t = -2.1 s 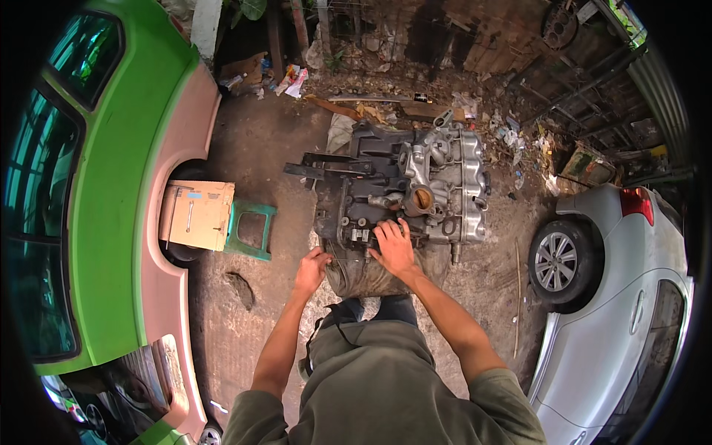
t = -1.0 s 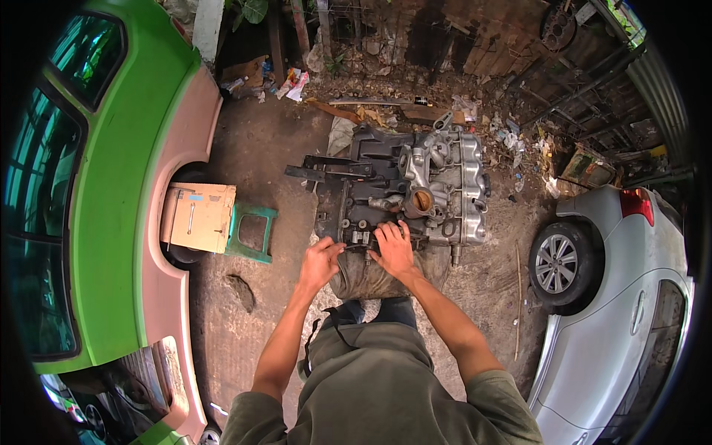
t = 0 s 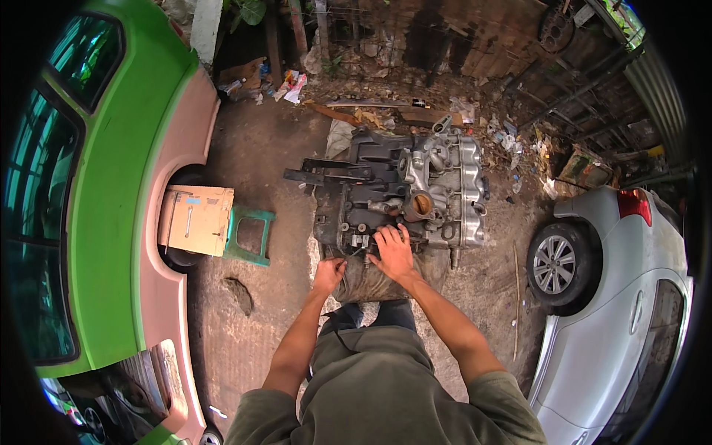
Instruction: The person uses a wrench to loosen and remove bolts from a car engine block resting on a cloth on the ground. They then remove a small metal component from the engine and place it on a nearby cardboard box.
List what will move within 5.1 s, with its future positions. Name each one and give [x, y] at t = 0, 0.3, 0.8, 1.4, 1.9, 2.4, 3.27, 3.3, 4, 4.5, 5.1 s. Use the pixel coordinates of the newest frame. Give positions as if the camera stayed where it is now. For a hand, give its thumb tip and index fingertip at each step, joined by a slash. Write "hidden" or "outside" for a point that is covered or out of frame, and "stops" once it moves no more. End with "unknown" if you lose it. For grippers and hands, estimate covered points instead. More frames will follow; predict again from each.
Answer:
left hand: [345, 263]/[342, 259] [349, 268]/[352, 263] [323, 263]/[324, 260] [340, 250]/[339, 247] [342, 252]/[340, 249] [337, 257]/[335, 253] [343, 265]/[344, 260] [342, 266]/[343, 261] [335, 255]/[335, 251] [333, 255]/[337, 253] [333, 258]/[332, 257]

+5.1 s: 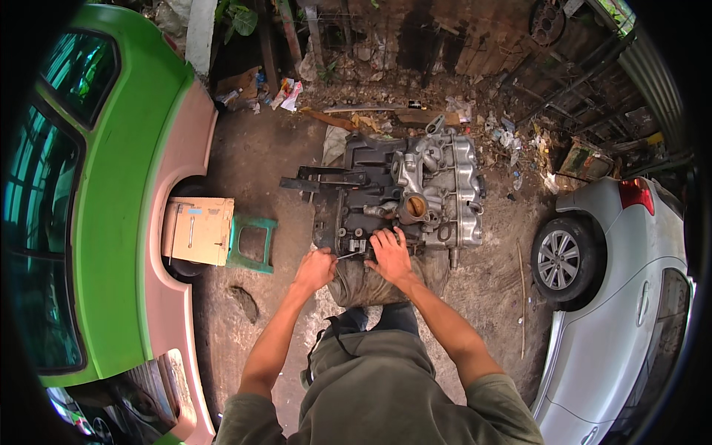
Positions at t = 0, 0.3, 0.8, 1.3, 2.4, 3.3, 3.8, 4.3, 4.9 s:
left hand: [333, 264]/[332, 262] [349, 268]/[348, 267] [325, 279]/[333, 270] [338, 263]/[343, 252] [335, 264]/[335, 254] [341, 268]/[344, 269] [324, 271]/[333, 261] [340, 262]/[344, 256] [345, 271]/[348, 262]

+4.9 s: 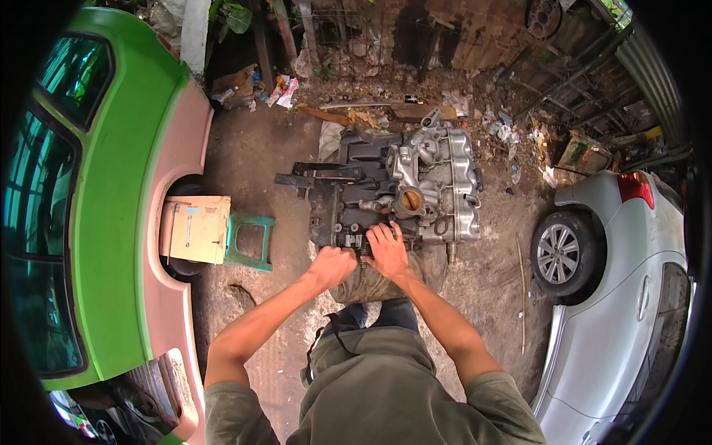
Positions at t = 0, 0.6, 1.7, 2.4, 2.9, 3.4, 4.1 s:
left hand: [342, 267]/[345, 258] [327, 270]/[331, 256] [331, 255]/[336, 248] [342, 261]/[345, 256] [336, 261]/[332, 260] [340, 265]/[344, 259] [323, 261]/[329, 253]

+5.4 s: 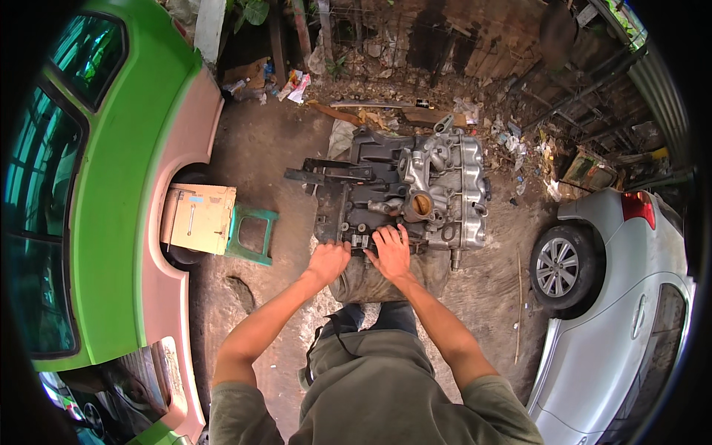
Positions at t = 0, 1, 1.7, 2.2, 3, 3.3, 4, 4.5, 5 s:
left hand: [339, 258]/[340, 251] [351, 259]/[354, 259] [328, 264]/[332, 258] [342, 254]/[345, 248] [336, 258]/[333, 254] [346, 260]/[346, 258] [325, 263]/[330, 259] [336, 256]/[343, 248] [339, 255]/[345, 249]

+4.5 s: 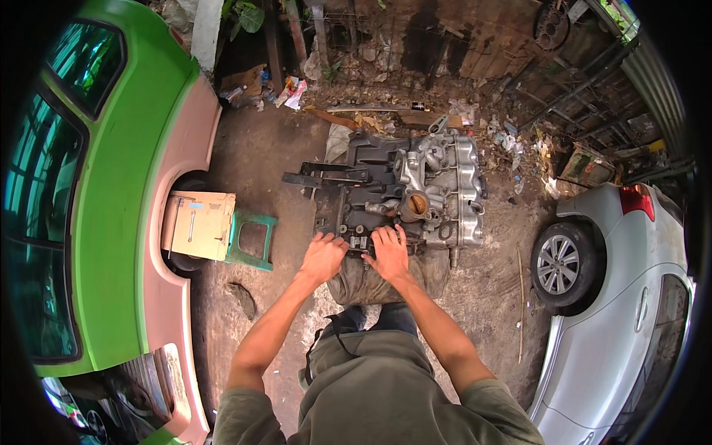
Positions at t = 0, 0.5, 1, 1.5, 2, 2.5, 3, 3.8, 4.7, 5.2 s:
left hand: [335, 258]/[342, 250] [338, 258]/[344, 251] [336, 267]/[339, 258] [340, 262]/[338, 263] [352, 266]/[354, 264] [334, 265]/[338, 261] [339, 258]/[344, 251] [343, 258]/[347, 250] [352, 266]/[356, 266] [329, 268]/[332, 263]

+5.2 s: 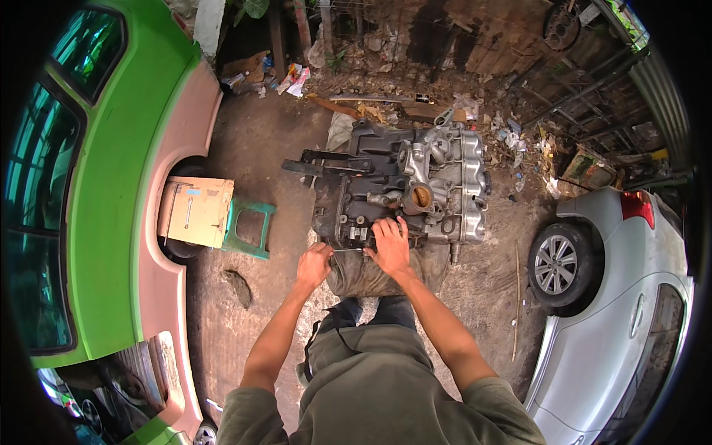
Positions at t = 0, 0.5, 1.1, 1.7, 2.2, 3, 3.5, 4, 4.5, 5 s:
small metal wrench: [346, 250] [351, 243] [359, 243] [358, 243] [358, 243] [356, 243] [348, 243] [357, 252] [347, 252] [353, 241]
left hand: [327, 258]/[330, 253] [330, 257]/[338, 245] [344, 246]/[346, 239] [341, 252]/[342, 246] [339, 256]/[340, 251] [339, 254]/[340, 248] [335, 249]/[336, 248] [347, 254]/[345, 254] [330, 258]/[334, 255] [338, 249]/[342, 242]

